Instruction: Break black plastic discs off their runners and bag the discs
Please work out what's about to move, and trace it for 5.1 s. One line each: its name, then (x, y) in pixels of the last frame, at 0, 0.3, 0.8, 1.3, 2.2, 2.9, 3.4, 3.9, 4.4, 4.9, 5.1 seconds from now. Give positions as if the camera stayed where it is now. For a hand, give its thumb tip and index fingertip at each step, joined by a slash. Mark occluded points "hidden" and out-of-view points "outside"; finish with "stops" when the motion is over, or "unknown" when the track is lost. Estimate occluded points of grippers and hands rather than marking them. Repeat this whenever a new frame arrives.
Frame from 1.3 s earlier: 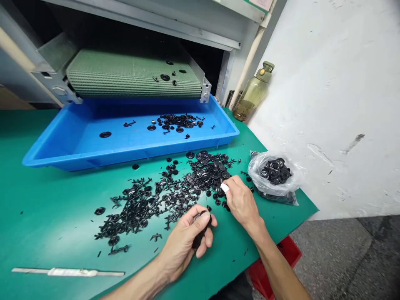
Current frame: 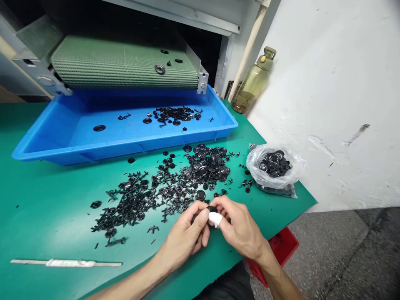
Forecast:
handful of black plastic discs: (201, 227) (204, 229) (211, 233) (198, 235) (198, 226) (203, 233) (204, 222) (193, 232) (200, 233) (201, 224) (190, 222)
black plastic disc with runner: (201, 195) (201, 195) (200, 194) (212, 207) hidden hidden hidden hidden hidden hidden hidden
left hand: (211, 209)/(211, 221) (213, 217)/(211, 235) (211, 223)/(217, 228) (211, 211)/(212, 225) (202, 202)/(208, 211) (214, 214)/(213, 229) (210, 209)/(213, 219) (206, 204)/(208, 205) (214, 216)/(213, 232) (209, 206)/(212, 207) (196, 196)/(200, 203)
right hand: (219, 215)/(210, 213) (222, 221)/(204, 220) (208, 200)/(203, 196) (220, 208)/(210, 200) (228, 180)/(222, 175) (227, 216)/(216, 220) (224, 194)/(216, 196) (229, 188)/(220, 188) (226, 220)/(211, 223) (228, 178)/(220, 174) (227, 163)/(220, 158)

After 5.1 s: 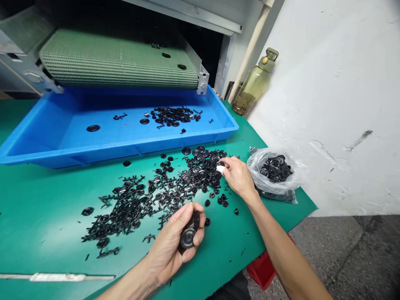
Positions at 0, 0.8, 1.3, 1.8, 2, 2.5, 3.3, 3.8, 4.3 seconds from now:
handful of black plastic discs: (189, 232) (197, 220) (189, 208) (198, 215) (200, 216) (192, 204) (199, 217) (194, 206) (199, 214)
left hand: (196, 205)/(200, 211) (212, 206)/(208, 224) (196, 182)/(196, 192) (210, 193)/(209, 211) (213, 196)/(210, 215) (196, 182)/(202, 185) (215, 196)/(213, 208) (202, 187)/(207, 184) (210, 190)/(211, 191)
right hand: (228, 168)/(220, 162) (215, 210)/(208, 210) (225, 167)/(220, 166) (219, 198)/(206, 195) (216, 197)/(210, 204) (223, 155)/(214, 154) (213, 190)/(209, 200) (227, 167)/(223, 164) (230, 173)/(216, 166)

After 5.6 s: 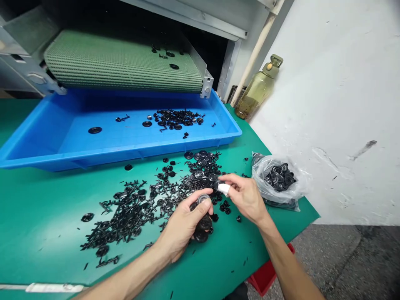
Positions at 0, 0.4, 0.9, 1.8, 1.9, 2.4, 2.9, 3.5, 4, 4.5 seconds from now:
handful of black plastic discs: (202, 222) (200, 215) (197, 213) (203, 221) (205, 219) (274, 193) (289, 175) (283, 178) stops
handful of black plastic discs: hidden hidden hidden hidden hidden hidden hidden hidden (192, 230) (191, 242)
left hand: (211, 197)/(212, 194) (210, 200)/(208, 198) (200, 187)/(202, 196) (216, 201)/(211, 195) (220, 203)/(215, 197) (291, 186)/(287, 189) (297, 178)/(293, 170) (277, 293)/(287, 284) (189, 220)/(192, 224) (191, 235)/(194, 240)
right hand: (229, 187)/(217, 180) (218, 196)/(209, 194) (220, 180)/(210, 174) (219, 200)/(212, 193) (218, 201)/(213, 197) (233, 198)/(225, 190) (236, 202)/(228, 194) (210, 185)/(199, 190) (208, 226)/(196, 236) (203, 243)/(191, 238)

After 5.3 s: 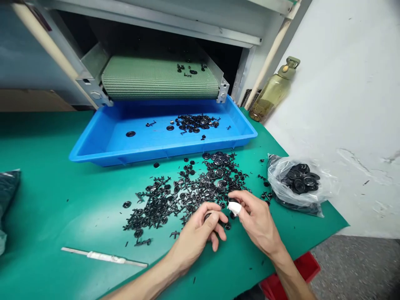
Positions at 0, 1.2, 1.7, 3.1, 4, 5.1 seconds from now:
handful of black plastic discs: (212, 220) (208, 218) (208, 224) (205, 215) (210, 225) (204, 224)
left hand: (223, 211)/(222, 213) (217, 205)/(217, 206) (225, 221)/(219, 222) (211, 199)/(210, 209) (224, 221)/(228, 228) (215, 206)/(219, 209)
right hand: (236, 205)/(227, 202) (244, 195)/(232, 192) (231, 228)/(217, 218) (230, 175)/(221, 171) (237, 227)/(226, 227) (242, 191)/(234, 183)

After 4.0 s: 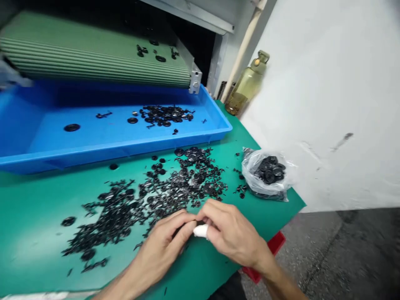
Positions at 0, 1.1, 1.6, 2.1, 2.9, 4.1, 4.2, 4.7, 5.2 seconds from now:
handful of black plastic discs: (182, 231) (175, 231) (176, 236) (176, 229) (178, 228) (169, 226) (171, 228) (172, 235) (165, 221)
black plastic disc with runner: hidden hidden hidden hidden hidden (198, 188) (196, 195) (186, 209) (174, 212)
left hand: (197, 224)/(202, 230) (187, 209)/(192, 212) (190, 211)/(194, 215) (189, 209)/(190, 223) (190, 219)/(193, 221) (177, 198)/(183, 210) (180, 200)/(185, 210) (183, 206)/(187, 223) (172, 202)/(177, 201)
right hand: (211, 228)/(200, 230) (219, 188)/(211, 181) (219, 188)/(214, 187) (202, 217)/(190, 205) (201, 220)/(181, 215) (207, 188)/(200, 179) (204, 193)/(195, 185) (194, 209)/(182, 200) (182, 209)/(171, 217)

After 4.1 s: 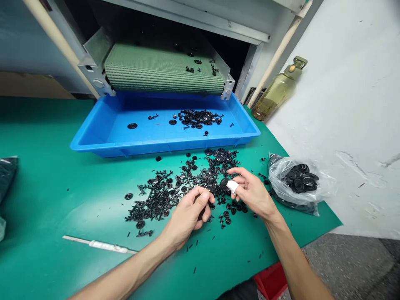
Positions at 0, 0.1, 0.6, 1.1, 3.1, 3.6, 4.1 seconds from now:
handful of black plastic discs: (201, 212) (203, 214) (205, 220) (198, 207) hidden hidden hidden
black plastic disc with runner: (225, 184) (223, 190) (216, 200) (205, 202) hidden hidden hidden
left hand: (210, 190)/(212, 201) (212, 191)/(215, 202) (215, 197)/(216, 213) (206, 192)/(206, 193) unknown
right hand: (233, 186)/(227, 177) (231, 190)/(222, 182) (224, 201)/(213, 193) (212, 200)/(202, 206) unknown

